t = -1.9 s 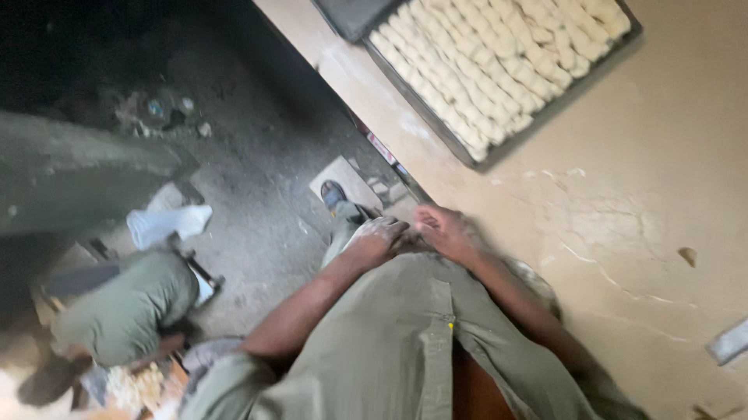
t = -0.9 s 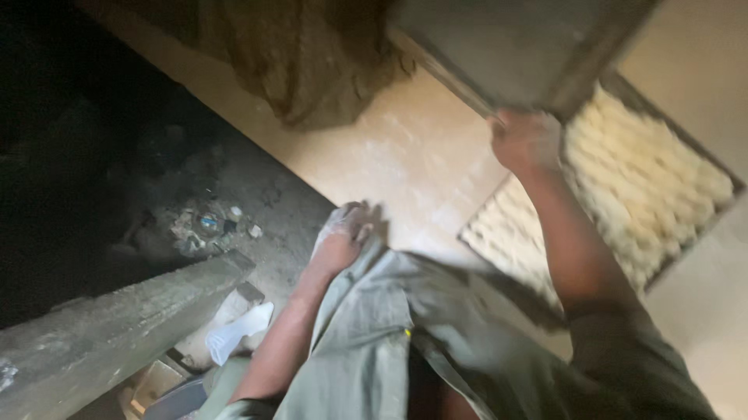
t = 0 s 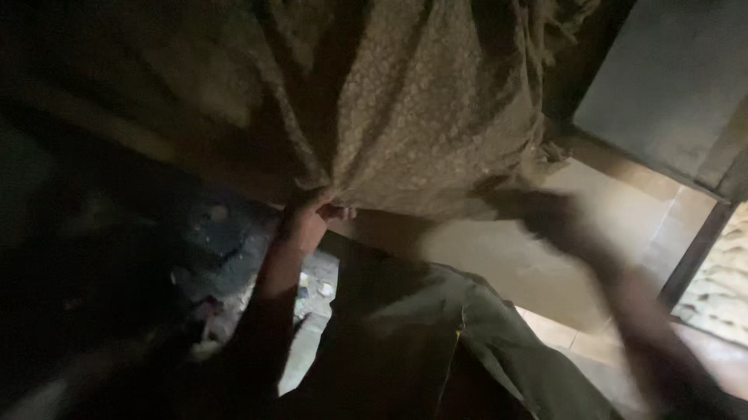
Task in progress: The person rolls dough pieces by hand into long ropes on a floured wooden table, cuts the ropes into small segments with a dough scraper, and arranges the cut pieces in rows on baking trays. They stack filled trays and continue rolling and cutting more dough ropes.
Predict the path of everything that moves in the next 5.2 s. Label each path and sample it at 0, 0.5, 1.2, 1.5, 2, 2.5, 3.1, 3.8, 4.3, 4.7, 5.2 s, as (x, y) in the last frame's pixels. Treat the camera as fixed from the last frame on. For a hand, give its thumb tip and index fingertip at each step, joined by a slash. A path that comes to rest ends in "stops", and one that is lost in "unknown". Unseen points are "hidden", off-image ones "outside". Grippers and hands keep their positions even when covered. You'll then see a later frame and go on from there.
brown cloth cover: (374, 99) outside outside stops
bundle of dough ropes: hidden (365, 155) (376, 171) (365, 169) (370, 164) (368, 152) (380, 126) outside outside outside outside
left hand: (327, 180)/(330, 175) (231, 6)/outside (303, 150)/(295, 147) (292, 134)/(292, 131) (301, 153)/(288, 142) (326, 156)/(317, 148) (412, 148)/(410, 119) outside outside outside (465, 190)/(445, 170)

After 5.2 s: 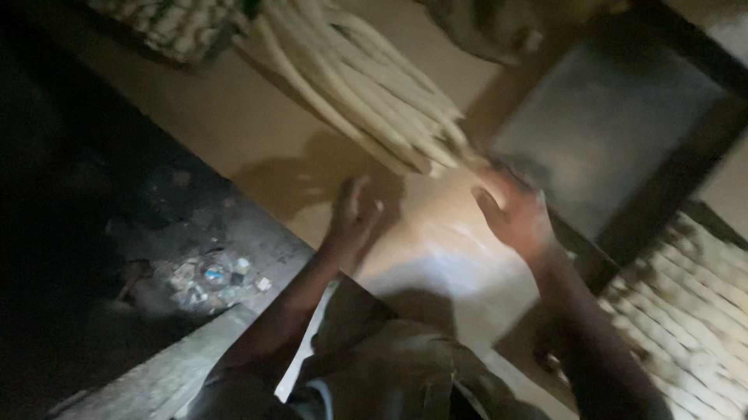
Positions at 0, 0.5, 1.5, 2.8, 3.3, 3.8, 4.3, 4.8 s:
baking tray filled with cut dough pieces: (684, 321) (684, 321) (684, 321) (684, 321) (684, 321) (684, 321) (684, 321) (663, 328)
bundle of dough ropes: (356, 84) (372, 123) (368, 126) outside outside outside outside outside
left hand: (378, 198)/(366, 174) (269, 59)/(258, 61) (298, 56)/(278, 52) unknown
right hand: (477, 185)/(482, 166) outside (270, 16)/(295, 8) outside outside outside outside outside

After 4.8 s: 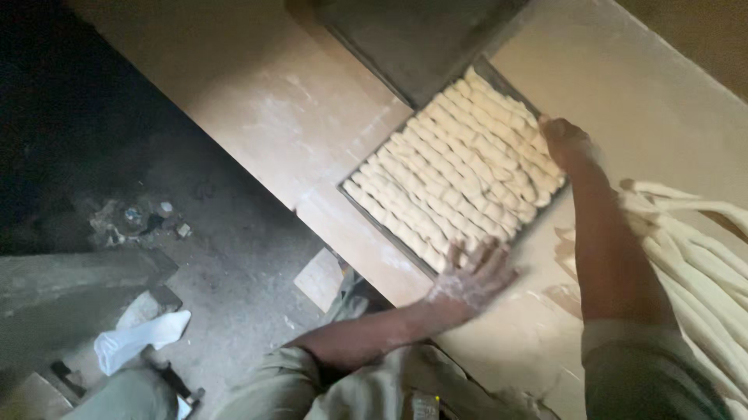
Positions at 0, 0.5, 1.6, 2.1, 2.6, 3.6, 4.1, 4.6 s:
baking tray filled with cut dough pieces: (458, 175) (392, 195) outside outside outside (195, 13) hidden hidden
left hand: (488, 289)/(518, 267) (285, 251)/(298, 207) outside outside outside outside (189, 47)/(207, 33) (276, 85)/(293, 66)
right hand: (546, 117)/(562, 119) (488, 236)/(481, 248) (244, 54)/(252, 56) outside (289, 22)/(282, 46) outside (230, 83)/(258, 57) (291, 220)/(297, 217)

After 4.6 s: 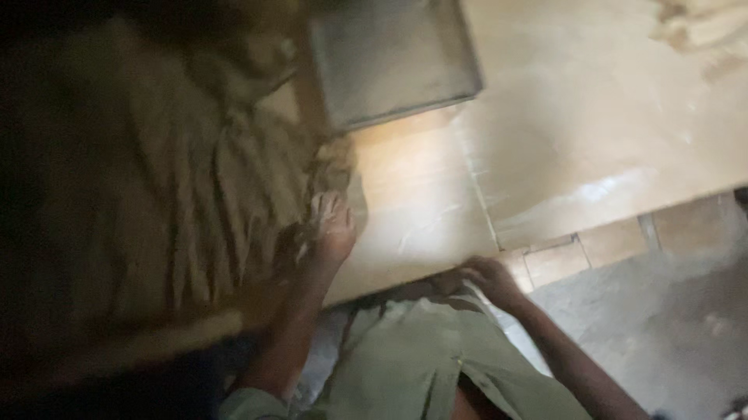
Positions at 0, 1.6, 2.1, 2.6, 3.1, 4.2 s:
single dough rope: hidden (640, 52) (640, 52) (728, 35) outside outside
right hand: (464, 271)/(460, 265) outside outside outside outside outside

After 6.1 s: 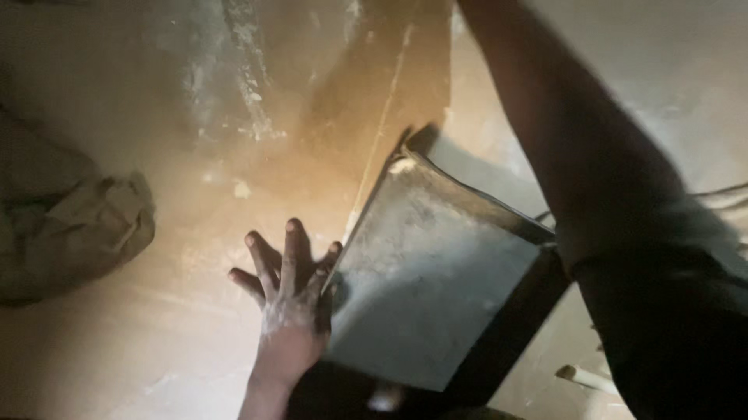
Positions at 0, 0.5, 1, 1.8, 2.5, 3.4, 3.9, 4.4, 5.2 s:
empty dark metal baking tray: (427, 292) (427, 292) (398, 294) stops
single dough rope: hidden hidden outside outside outside outside outside (680, 407) outside
left hand: (326, 298)/(339, 255) (325, 289)/(324, 248) (498, 329)/(494, 298) (551, 402)/(543, 382) outside outside (549, 416)/(567, 392) (621, 359)/(637, 337) (585, 399)/(594, 377)
right hand: (479, 15)/outside (673, 252)/(673, 234) outside outside outside outside/(638, 409) outside (695, 375)/(733, 358) outside

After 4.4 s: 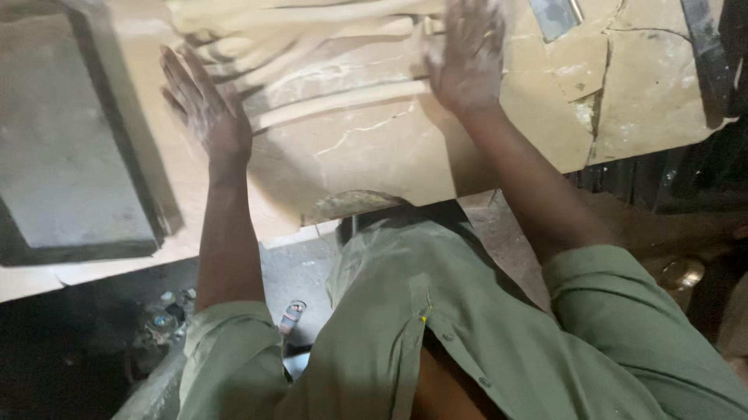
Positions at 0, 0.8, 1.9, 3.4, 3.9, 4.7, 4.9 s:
single dough rope: (345, 99) (366, 144) (327, 161) (355, 152) stops
metal dough scraper: (555, 16) outside (286, 154) (407, 137) (439, 134) (489, 123) (538, 104)
left hand: (238, 87)/(190, 49) (322, 157)/(312, 130) (271, 177)/(261, 142) (377, 160)/(374, 129) (411, 154)/(408, 122) (474, 145)/(467, 119) (467, 152)/(467, 112)
right hand: (422, 59)/(455, 5) outside (306, 177)/(293, 131) (411, 161)/(428, 115) (445, 152)/(459, 115) (499, 140)/(515, 111) (528, 126)/(551, 97)

